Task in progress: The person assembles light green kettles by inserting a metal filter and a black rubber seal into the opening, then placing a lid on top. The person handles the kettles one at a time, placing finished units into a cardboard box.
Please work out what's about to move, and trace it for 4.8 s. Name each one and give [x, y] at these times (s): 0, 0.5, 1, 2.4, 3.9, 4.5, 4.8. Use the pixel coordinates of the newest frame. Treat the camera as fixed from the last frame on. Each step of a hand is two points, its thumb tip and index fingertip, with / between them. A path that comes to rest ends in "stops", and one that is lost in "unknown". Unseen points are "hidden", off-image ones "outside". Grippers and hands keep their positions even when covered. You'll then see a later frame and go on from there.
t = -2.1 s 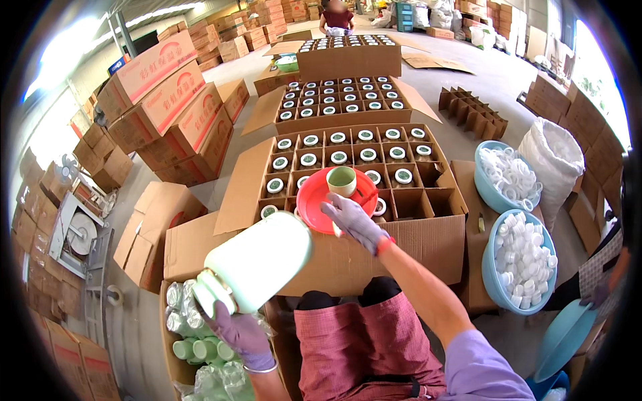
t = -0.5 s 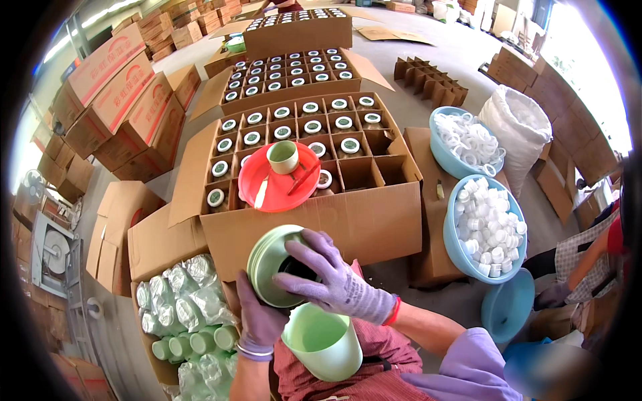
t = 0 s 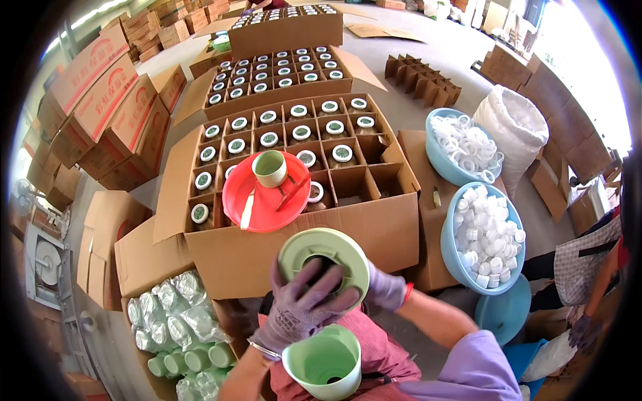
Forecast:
light green kettle body: [323, 363] [323, 363] [323, 363] [279, 385] [323, 382] [326, 383] [331, 385]
green kettle base with black plug: [324, 267] [376, 188] [376, 188] [376, 188] [305, 261] [316, 351] [321, 361]
silver glass flask liner: [342, 156] [337, 156] [335, 141] [303, 383] [316, 370] hidden hidden
left hand: [342, 313]/[355, 292] [315, 295]/[319, 276] [283, 239]/[288, 219] [274, 386]/[267, 371] [335, 304]/[311, 262] [316, 377]/[317, 342] [331, 381]/[324, 353]
right hand: [327, 272]/[316, 255] [337, 163]/[337, 146] [365, 146]/[361, 111] outside/[281, 368] [295, 279]/[293, 249] [302, 324]/[293, 316] [305, 354]/[286, 337]

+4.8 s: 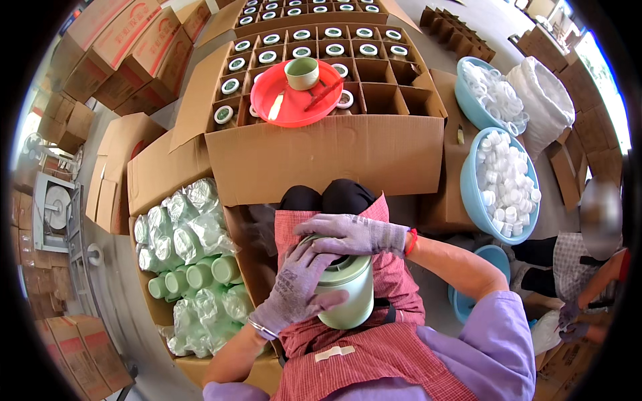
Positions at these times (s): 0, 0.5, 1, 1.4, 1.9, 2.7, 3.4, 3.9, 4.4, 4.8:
light green kettle body: [343, 293] [379, 293] [379, 271] [385, 265] [365, 228] [286, 229] [267, 231] [271, 251] [312, 277] [312, 250]
green kettle base with black plug: [336, 261] [420, 269] [419, 256] [419, 247] [407, 219] [341, 205] [285, 206] [299, 239] [322, 237] [294, 205]
red-handled pronged wrench: [323, 94] [323, 94] [323, 94] [323, 94] [323, 94] [323, 94] [299, 107] [332, 240] [317, 213] [279, 187]
left hand: [342, 292]/[338, 257] [346, 270]/[350, 261] [341, 260]/[346, 245] [338, 232]/[346, 230] [328, 234]/[330, 221] [246, 214]/[249, 203] [230, 219]/[242, 223] [259, 207]/[276, 217] [275, 260]/[285, 264] [290, 271]/[284, 248]
right hand: [318, 255]/[299, 235] [414, 269]/[425, 245] [416, 237]/[410, 201] [427, 243]/[418, 197] [416, 182]/[385, 170] [344, 254]/[307, 176] [308, 119]/[306, 113] [337, 232]/[330, 231] [312, 230]/[320, 212] [289, 206]/[286, 198]

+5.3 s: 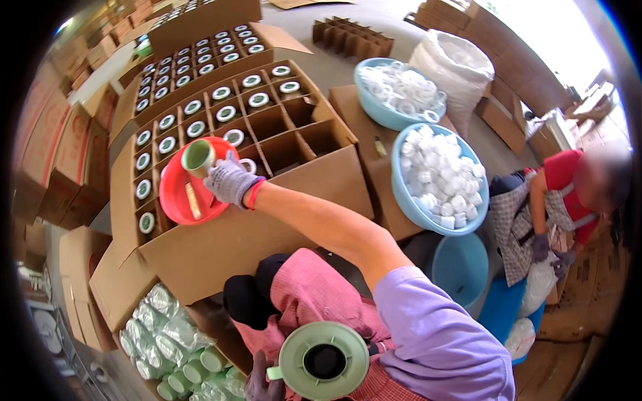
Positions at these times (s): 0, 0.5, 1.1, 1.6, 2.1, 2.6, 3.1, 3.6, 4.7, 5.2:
light green kettle body: [323, 369] [299, 357] [262, 342] [249, 333] [220, 320] [171, 297] [183, 303] [313, 354] stops
green kettle base with black plug: [324, 361] [297, 353] hidden hidden hidden hidden hidden hidden hidden hidden
light green cup lid: [199, 157] [199, 157] [199, 157] [199, 157] [199, 157] [177, 163] [233, 256] [284, 323] [279, 325] [279, 325]
white plastic stopper: hidden [421, 200] [352, 334] [338, 332] [261, 297] [176, 245] hidden hidden hidden hidden
clear plastic bag: hidden hidden hidden hidden hidden hidden hidden hidden [172, 253] [242, 293]
left hand: [280, 376]/[268, 359] [271, 379]/[265, 379] [235, 375]/[246, 380] [240, 370]/[244, 379] [227, 358]/[233, 365] [187, 337]/[185, 328] [208, 345]/[219, 339] [279, 379]/[279, 371] [202, 278]/[171, 271] [258, 351]/[249, 332]
right hand: [220, 188]/[221, 185] [425, 205]/[417, 190] [363, 342]/[344, 313] [338, 345]/[334, 299] [252, 303]/[245, 258] [188, 182]/[190, 163] [221, 250]/[205, 231] [267, 316]/[258, 317] [188, 237]/[189, 234] [312, 291]/[310, 276]

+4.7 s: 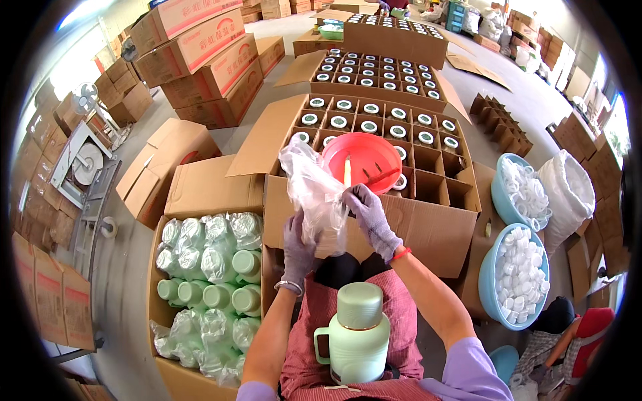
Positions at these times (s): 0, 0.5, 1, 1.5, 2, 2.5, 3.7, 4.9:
light green kettle body: [357, 343] [357, 343] [354, 344] [301, 354] [155, 323] [174, 312] hidden hidden
light green cup lid: [359, 304] [359, 304] [373, 312] [262, 335] [142, 333] [160, 306] hidden hidden
small knife with yellowish handle: [347, 171] [347, 171] [347, 171] [347, 171] [347, 171] [347, 171] [347, 171] [384, 201]
clear plastic bag: [316, 195] [352, 262] [377, 338] [290, 355] [150, 330] [165, 310] hidden hidden
light green kettle body: [249, 306] [249, 306] [249, 306] [249, 306] [249, 306] [249, 306] [331, 386] [329, 232]
light green cup lid: [246, 299] [246, 299] [246, 299] [246, 299] [246, 299] [246, 299] [301, 355] [378, 153]
left hand: [319, 231]/[300, 207] [322, 313]/[323, 295] [310, 382]/[317, 370] [283, 370]/[288, 355] [168, 340]/[168, 342] [180, 326]/[178, 328] [287, 370]/[315, 323] [349, 269]/[341, 215]
right hand: [345, 194]/[343, 192] [402, 295]/[414, 281] [393, 382]/[390, 372] [377, 362]/[368, 356] [294, 307]/[281, 298] [305, 311]/[296, 300] [309, 377]/[277, 332] [388, 200]/[377, 179]

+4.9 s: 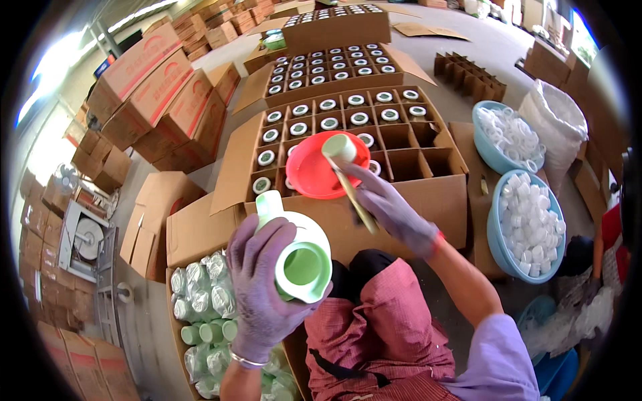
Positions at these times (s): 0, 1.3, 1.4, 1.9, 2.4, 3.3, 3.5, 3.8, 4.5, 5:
small knife with yellowish handle: [353, 197] [420, 278] [416, 278] [399, 292] [396, 316] [423, 264] [434, 226] [445, 198] [331, 180] [321, 174]
light green kettle body: [294, 251] [392, 199] [387, 199] [379, 201] [381, 205] [329, 216] [327, 225] [320, 233] [262, 256] [356, 320]
left hand: [322, 283]/[289, 234] [411, 263]/[434, 237] [409, 262]/[431, 237] [404, 260]/[418, 240] [408, 256]/[399, 237] [360, 240]/[327, 208] [359, 246]/[320, 216] [356, 256]/[312, 224] [229, 291]/[202, 269] [298, 333]/[303, 318]
right hand: [353, 197]/[338, 178] [439, 294]/[438, 267] [436, 294]/[432, 268] [427, 302]/[405, 299] [421, 316]/[382, 317] [443, 264]/[411, 238] [450, 224]/[428, 203] [451, 212]/[452, 178] [340, 188]/[340, 175] [337, 296]/[336, 282]

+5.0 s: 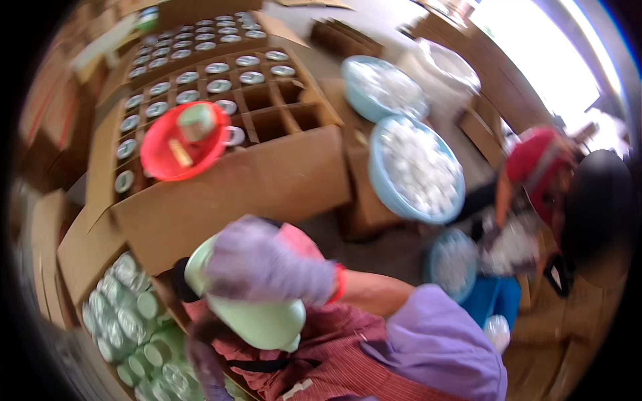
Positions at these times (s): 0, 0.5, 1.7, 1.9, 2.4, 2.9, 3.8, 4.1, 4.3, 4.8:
light green kettle body: [256, 306] [267, 331] [266, 329] [277, 335] [280, 341] [274, 323] stops
green kettle base with black plug: [206, 266] [253, 313] [252, 309] [283, 311] [270, 314] [203, 267] [295, 116] stops
silver glass flask liner: [226, 107] [226, 107] [226, 107] [226, 107] [226, 107] [226, 107] [226, 107] [223, 107] [227, 110] [227, 71]
red plastic bowl: [185, 141] [185, 141] [185, 141] [185, 141] [185, 141] [185, 141] [185, 141] [185, 141] [185, 141] [168, 142]
left hand: [206, 337]/[205, 319] [201, 313]/[214, 286] [207, 324]/[208, 298] [222, 327]/[222, 298] [223, 319]/[221, 297] [175, 300]/[193, 258] [263, 289]/[261, 257] [222, 259]/[221, 237] [200, 198]/[191, 178] [176, 174]/[163, 162]
right hand: [219, 288]/[213, 273] [254, 328]/[259, 321] [284, 291]/[278, 282] [290, 302]/[283, 284] [302, 306]/[281, 266] [239, 289]/[216, 245] [288, 119]/[304, 110] [228, 116]/[221, 104] [224, 115]/[218, 110] [249, 56]/[250, 46]

